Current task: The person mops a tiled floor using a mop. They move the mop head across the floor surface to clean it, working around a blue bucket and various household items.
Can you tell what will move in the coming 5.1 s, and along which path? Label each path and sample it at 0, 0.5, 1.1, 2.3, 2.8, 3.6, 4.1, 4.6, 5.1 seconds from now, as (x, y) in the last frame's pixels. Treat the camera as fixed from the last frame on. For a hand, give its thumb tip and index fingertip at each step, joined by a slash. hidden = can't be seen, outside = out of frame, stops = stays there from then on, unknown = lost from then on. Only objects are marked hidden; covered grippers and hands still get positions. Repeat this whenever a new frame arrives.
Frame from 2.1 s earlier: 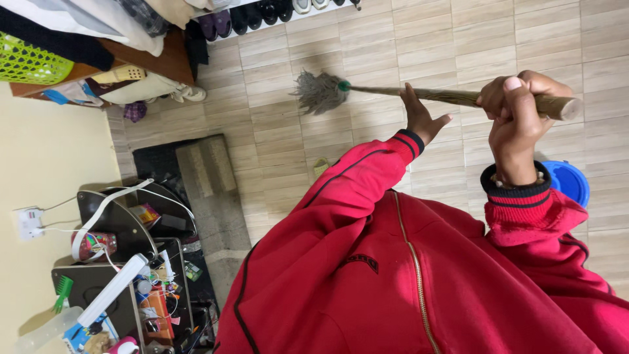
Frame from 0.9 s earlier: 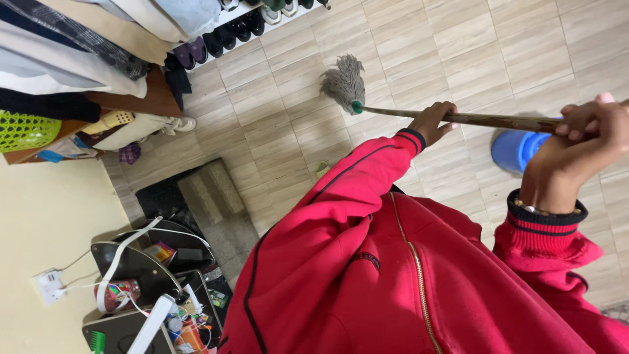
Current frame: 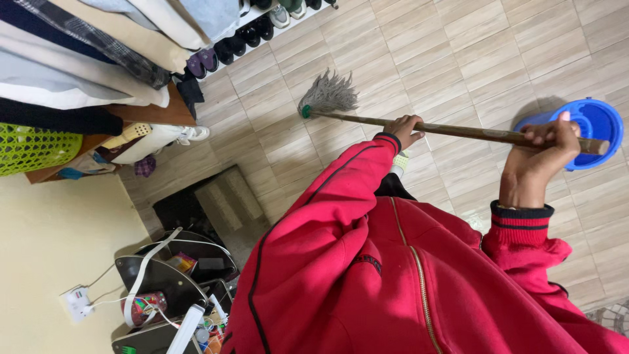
string mop with wooden handle: (429, 128) (385, 127) (378, 123) (451, 61) (486, 50) (499, 85) (447, 104) (398, 107) (370, 108)
left hand: (424, 134)/(420, 124) (386, 132)/(379, 122) (388, 140)/(367, 114) (457, 66)/(408, 57) (483, 60)/(459, 43) (492, 97)/(475, 91) (441, 112)/(431, 108) (392, 114)/(387, 106) (368, 114)/(361, 106)
right hand: (567, 118)/(560, 139) (488, 105)/(490, 121) (467, 78)/(479, 96) (556, 32)/(581, 50) (601, 28)/(620, 52) outside (584, 79)/(559, 91) (492, 90)/(476, 99) (446, 87)/(435, 100)

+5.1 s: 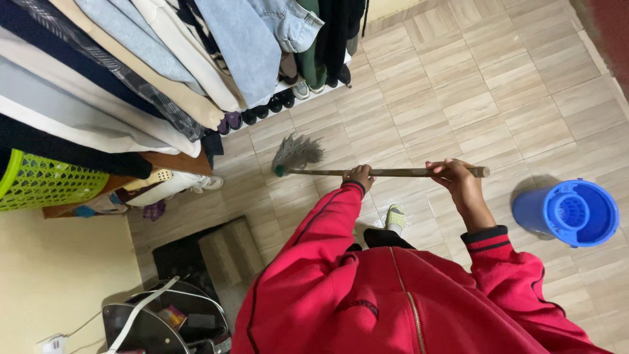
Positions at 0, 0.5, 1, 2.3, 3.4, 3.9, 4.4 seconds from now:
string mop with wooden handle: (380, 172) (380, 165) (400, 150) (466, 117) (471, 159) (430, 166) (396, 171)
left hand: (377, 177)/(371, 170) (383, 178)/(368, 161) (416, 168)/(379, 149) (461, 130)/(440, 108) (467, 170)/(452, 167) (423, 173)/(420, 166) (391, 176)/(387, 169)
right hand: (450, 159)/(441, 169) (449, 137)/(450, 150) (472, 108)/(484, 123) (529, 97)/(533, 119) (603, 141)/(582, 152) (537, 158)/(527, 157) (479, 164)/(467, 169)

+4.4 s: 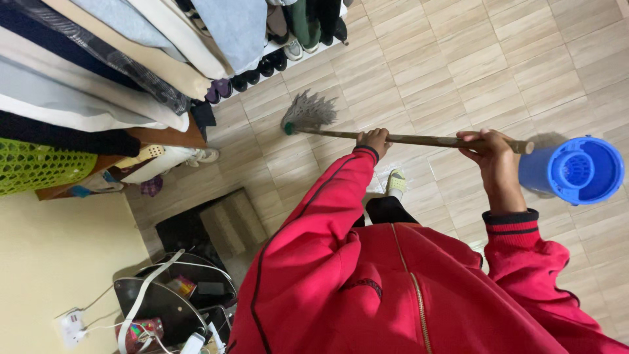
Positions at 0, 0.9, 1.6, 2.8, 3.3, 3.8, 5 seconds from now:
string mop with wooden handle: (397, 139) (393, 131) (440, 101) (531, 110) (504, 148) (469, 174) (426, 188)
left hand: (391, 143)/(387, 136) (396, 143)/(370, 125) (442, 103)/(395, 101) (506, 120)/(504, 110) (485, 152)/(484, 143) (456, 175)/(453, 165) (428, 194)/(404, 168)
right hand: (488, 130)/(475, 136) (471, 88)/(480, 105) (529, 80)/(550, 100) outside outside (615, 183)/(592, 184) (537, 175)/(545, 194)

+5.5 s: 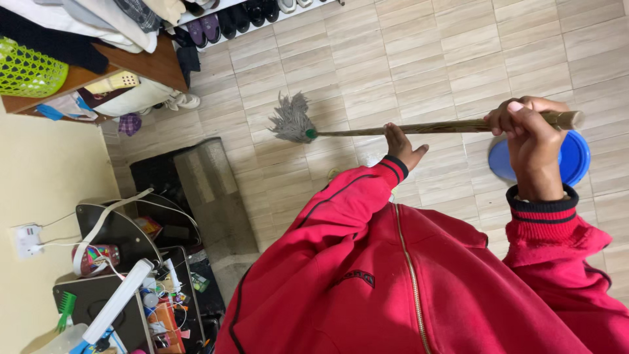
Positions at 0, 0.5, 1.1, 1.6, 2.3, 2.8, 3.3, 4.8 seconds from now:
string mop with wooden handle: (413, 129) (446, 121) (496, 119) (522, 135) (501, 168) (457, 178) (413, 181) (452, 158)
left hand: (428, 145)/(391, 122) (457, 136)/(415, 112) (503, 121)/(460, 102) (511, 142)/(498, 122) (484, 169)/(479, 161) (444, 176)/(443, 167) (410, 179)/(403, 166) (464, 164)/(414, 142)
right hand: (516, 110)/(523, 139) (543, 123)/(560, 153) (593, 139)/(608, 170) outside/(628, 180) outside (585, 201)/(559, 206) (509, 201)/(492, 207) (566, 164)/(579, 192)

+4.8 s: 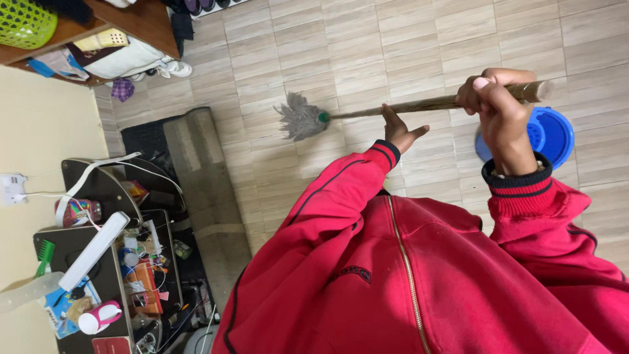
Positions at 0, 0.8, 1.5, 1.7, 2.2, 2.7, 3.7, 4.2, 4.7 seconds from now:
string mop with wooden handle: (405, 107) (459, 98) (487, 132) (481, 142) (453, 163) (421, 172) (372, 172) (392, 173) (433, 170)
left hand: (428, 126)/(383, 105) (469, 122)/(435, 88) (472, 137)/(472, 126) (466, 146)/(466, 136) (441, 163)/(445, 153) (411, 171)/(415, 161) (368, 173)/(366, 159) (392, 184)/(381, 156) (440, 180)/(412, 148)
right hand: (482, 84)/(496, 114) (509, 107)/(514, 126) (603, 114)/(593, 152) (614, 133)/(597, 165) (585, 192)/(554, 197) (533, 205)/(514, 198) (452, 180)/(439, 186) (488, 167)/(491, 189) (553, 177)/(557, 205)

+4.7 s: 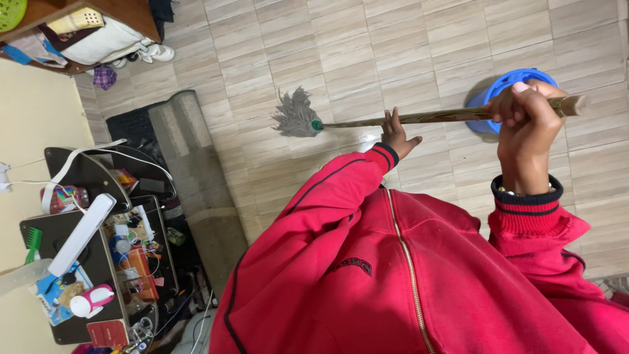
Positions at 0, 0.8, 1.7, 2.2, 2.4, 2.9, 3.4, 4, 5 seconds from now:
string mop with wooden handle: (411, 118) (467, 94) (505, 123) (463, 154) (445, 157) (407, 162) (374, 158) (364, 156) (417, 140)
left hand: (423, 137)/(394, 107) (470, 96)/(437, 76) (494, 134)/(483, 120) (453, 158)/(450, 149) (433, 160)/(434, 152) (399, 162)/(399, 153) (375, 159)/(368, 147) (371, 159)/(358, 147) (425, 135)/(401, 118)
right hand: (520, 92)/(525, 122) (566, 95)/(583, 126) outside (619, 171)/(594, 184) (580, 180)/(556, 184) (504, 185)/(484, 188) (451, 174)/(436, 177) (440, 153)/(430, 166) (512, 134)/(498, 161)

